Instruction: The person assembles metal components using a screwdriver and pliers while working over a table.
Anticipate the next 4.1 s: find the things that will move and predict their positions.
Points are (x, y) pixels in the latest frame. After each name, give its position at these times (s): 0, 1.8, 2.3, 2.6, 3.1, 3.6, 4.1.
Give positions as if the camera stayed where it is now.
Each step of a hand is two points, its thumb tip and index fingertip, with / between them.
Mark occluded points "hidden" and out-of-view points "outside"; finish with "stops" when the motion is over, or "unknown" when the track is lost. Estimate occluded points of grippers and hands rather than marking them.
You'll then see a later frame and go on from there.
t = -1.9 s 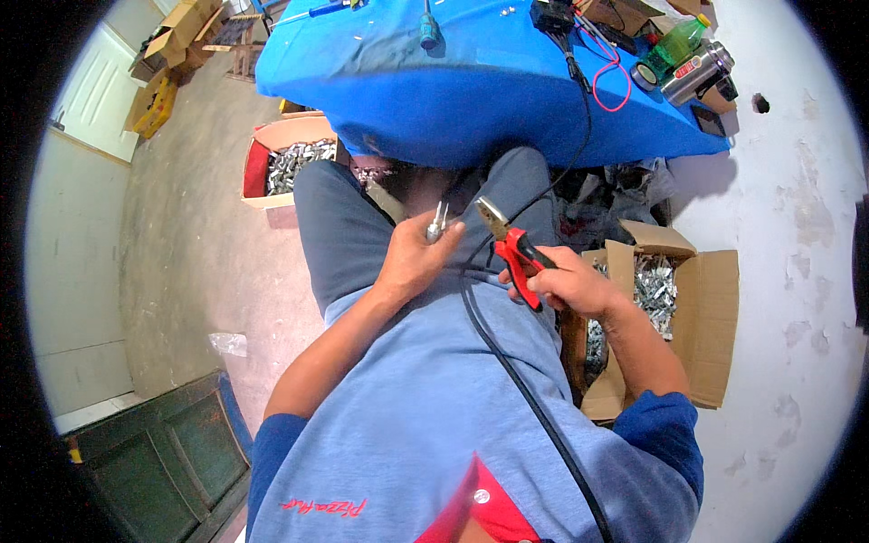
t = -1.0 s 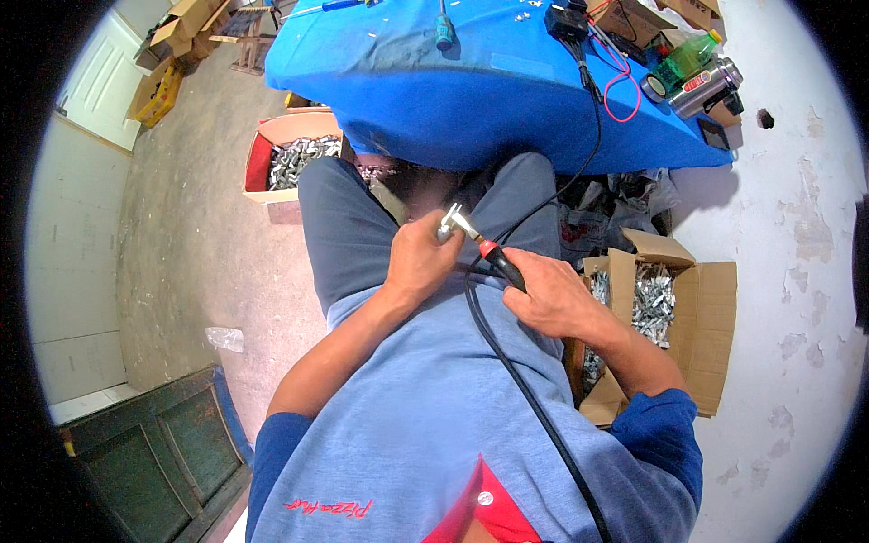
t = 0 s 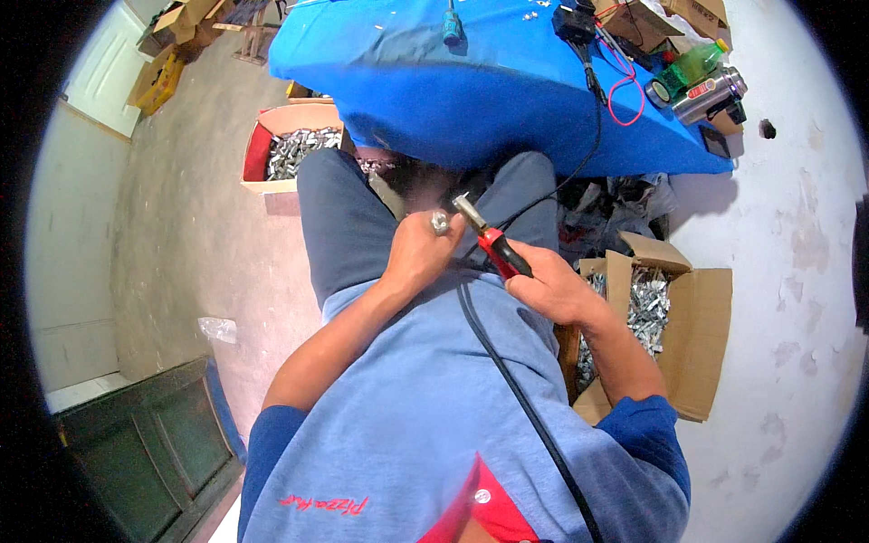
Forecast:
red and black pliers: (492, 240) (497, 248) (485, 232) (465, 212) (481, 232) stops
small silver metal component: (440, 223) (457, 232) (446, 233) (429, 214) (432, 212) (435, 212) (439, 217)
left hand: (459, 219)/(446, 239) (473, 242)/(463, 240) (460, 242)/(453, 247) (449, 222)/(442, 237) (454, 217)/(448, 234) (458, 216)/(452, 231) (458, 224)/(455, 231)
right hand: (511, 285)/(497, 261) (513, 284)/(506, 271) (502, 246)/(500, 222) (487, 230)/(477, 206) (505, 267)/(476, 232) (504, 261)/(490, 218) (505, 265)/(491, 223)

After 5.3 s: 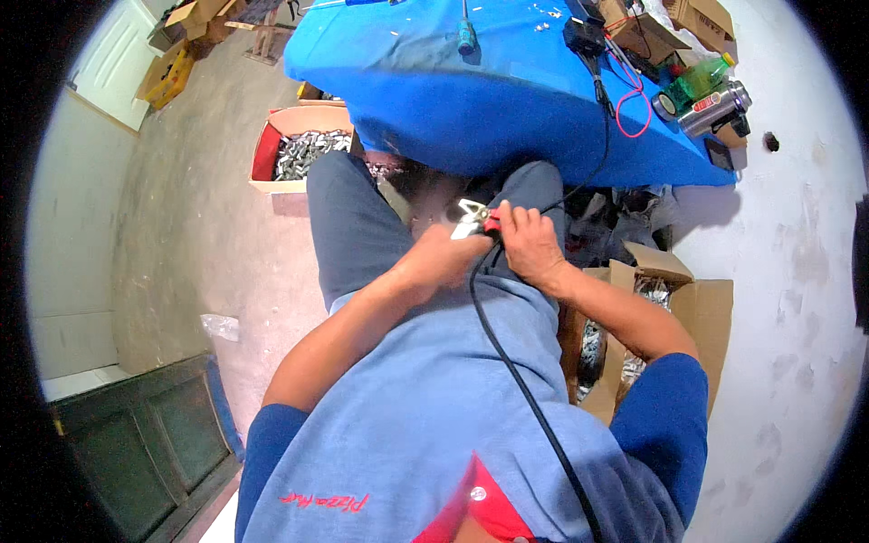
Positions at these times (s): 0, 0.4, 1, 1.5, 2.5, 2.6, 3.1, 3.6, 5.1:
red and black pliers: (493, 220) (495, 197) (494, 254) (498, 257) (518, 246) (520, 249) (506, 267) (510, 266) (507, 273)
small silver metal component: (466, 225) (437, 203) (440, 212) (444, 220) (458, 237) (451, 229) (451, 231) stops
left hand: (488, 242)/(473, 253) (463, 202)/(459, 212) (461, 215)/(459, 221) (465, 225)/(463, 229) (475, 240)/(466, 247) (475, 236)/(466, 244) (470, 240)/(468, 244) (472, 245)/(473, 244) (470, 244)/(475, 243)
right hand: (509, 237)/(508, 206) (516, 228)/(484, 212) (526, 287)/(492, 276) (527, 288)/(497, 279) (547, 277)/(513, 267) (551, 280)/(516, 270) (540, 296)/(503, 286) (541, 293)/(510, 290) (537, 299)/(502, 292)

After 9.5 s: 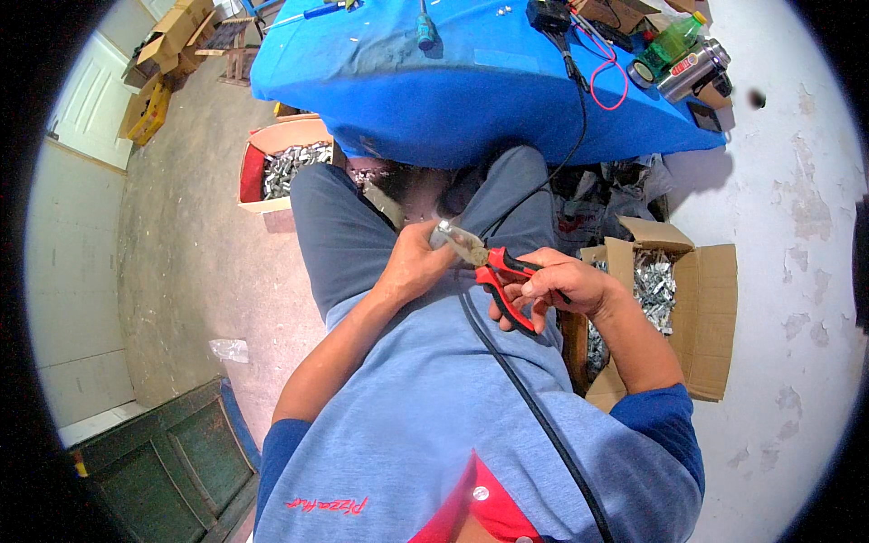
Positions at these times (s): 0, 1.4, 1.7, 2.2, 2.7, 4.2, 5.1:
red and black pliers: (492, 267) (472, 256) (468, 265) (481, 272) (506, 193) (485, 221) (461, 253)
small silver metal component: (440, 235) (427, 216) (418, 210) (437, 213) (424, 200) (435, 210) (419, 211)
left hand: (458, 244)/(465, 240) (450, 215)/(447, 225) (450, 192)/(437, 224) (463, 194)/(449, 224) (447, 199)/(447, 225) (449, 217)/(446, 217) (438, 200)/(426, 225)
right hand: (527, 289)/(490, 286) (504, 273)/(462, 283) (507, 273)/(462, 295) (521, 286)/(487, 311) (510, 236)/(488, 217) (514, 243)/(508, 197) (492, 289)/(463, 288)

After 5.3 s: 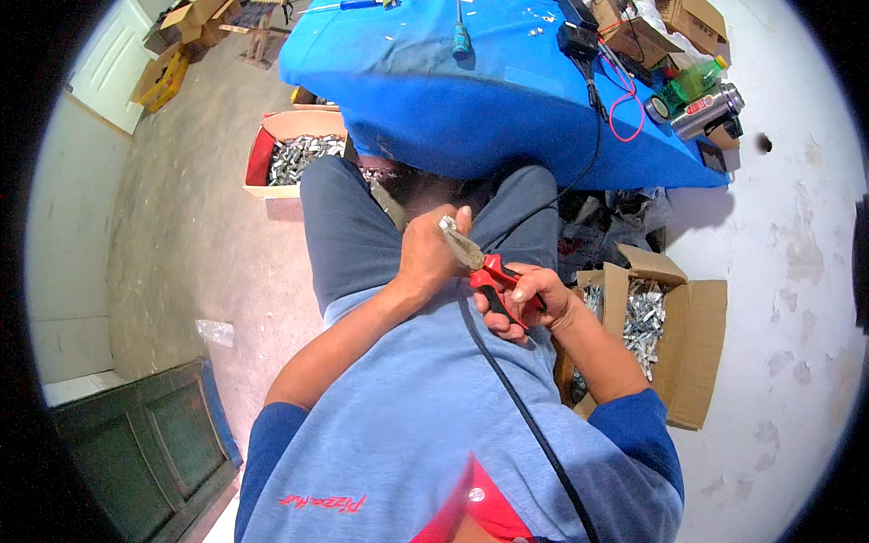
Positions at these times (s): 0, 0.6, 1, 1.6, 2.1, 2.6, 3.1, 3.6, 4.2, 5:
red and black pliers: (486, 273) (478, 241) (505, 216) (497, 240) (495, 249) (498, 251) (502, 254) (498, 258) (509, 238) (496, 232)
small silver metal component: (447, 224) (442, 204) (442, 218) (443, 232) (447, 242) (447, 246) (454, 255) (450, 256) (461, 270) (462, 259)
left hand: (467, 210)/(450, 236) (458, 205)/(445, 223) (465, 220)/(456, 242) (471, 239)/(459, 256) (478, 258)/(469, 267) (477, 263)/(474, 269) (482, 274)/(489, 269) (477, 274)/(481, 272) (485, 286)/(469, 296) (479, 270)/(467, 279)
right hand: (520, 296)/(479, 302) (483, 276)/(481, 259) (512, 252)/(487, 234) (516, 272)/(506, 226) (521, 279)/(509, 229) (521, 280)/(512, 233) (522, 277)/(512, 231) (519, 283)/(505, 240) (503, 262)/(495, 237) (480, 255)/(481, 236)

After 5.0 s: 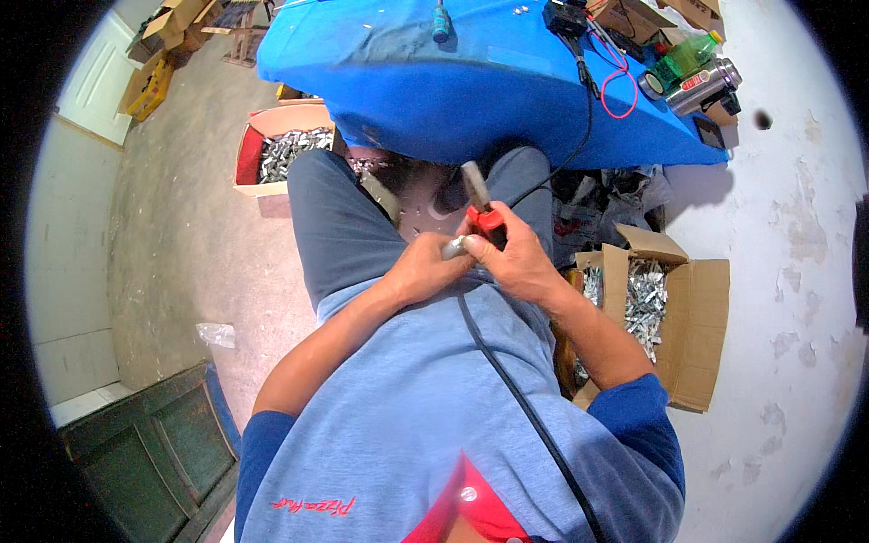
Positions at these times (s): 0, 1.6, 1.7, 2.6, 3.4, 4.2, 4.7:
red and black pliers: (486, 219) (484, 246) (484, 246) (480, 246) (473, 259) stops
small silver metal component: (454, 247) (437, 233) (437, 232) (433, 233) (426, 241) stops
left hand: (472, 258)/(460, 268) (445, 239)/(446, 235) (446, 239)/(447, 236) (446, 242)/(451, 240) (438, 246)/(436, 252) stops
right hand: (470, 243)/(472, 223) (501, 277)/(492, 233) (502, 277)/(492, 234) (499, 273)/(493, 234) (481, 275)/(479, 252) (490, 275)/(483, 237) (490, 272)/(484, 248)

